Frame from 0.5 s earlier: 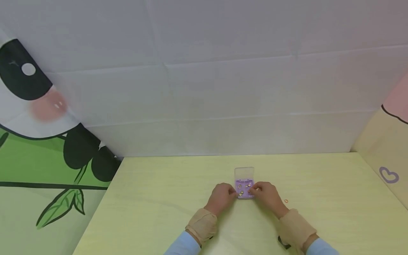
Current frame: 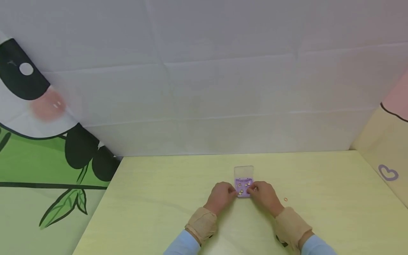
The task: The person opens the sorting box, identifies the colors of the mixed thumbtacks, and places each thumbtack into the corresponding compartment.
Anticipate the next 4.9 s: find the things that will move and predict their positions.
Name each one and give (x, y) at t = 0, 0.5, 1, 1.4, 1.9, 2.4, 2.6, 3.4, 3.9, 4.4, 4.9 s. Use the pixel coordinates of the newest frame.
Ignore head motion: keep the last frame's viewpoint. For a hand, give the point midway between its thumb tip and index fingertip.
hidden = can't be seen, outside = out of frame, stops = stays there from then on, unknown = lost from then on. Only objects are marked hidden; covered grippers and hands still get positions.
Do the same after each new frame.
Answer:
reddish copper thumbtack: (286, 199) (286, 199) (286, 199) (286, 199) (285, 184) (283, 188) (283, 184) (288, 174) (285, 175) (279, 173) (266, 179)
left hand: (230, 192) (230, 189) (232, 178) (233, 179) (231, 184) (231, 188) (230, 188) (231, 188) (231, 188) stops
right hand: (242, 190) (248, 184) (271, 172) (280, 177) (277, 188) (278, 188) (277, 184) (286, 181) (282, 180) (275, 176) (261, 179)

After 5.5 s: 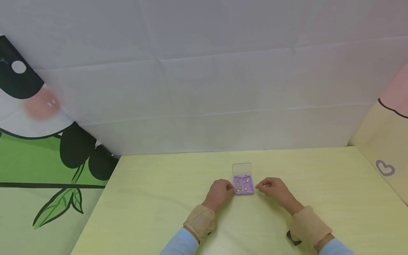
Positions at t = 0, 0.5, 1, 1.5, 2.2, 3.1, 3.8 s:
right hand: (251, 187) (246, 189) (244, 189) (246, 178) (242, 160) (246, 172) (249, 187)

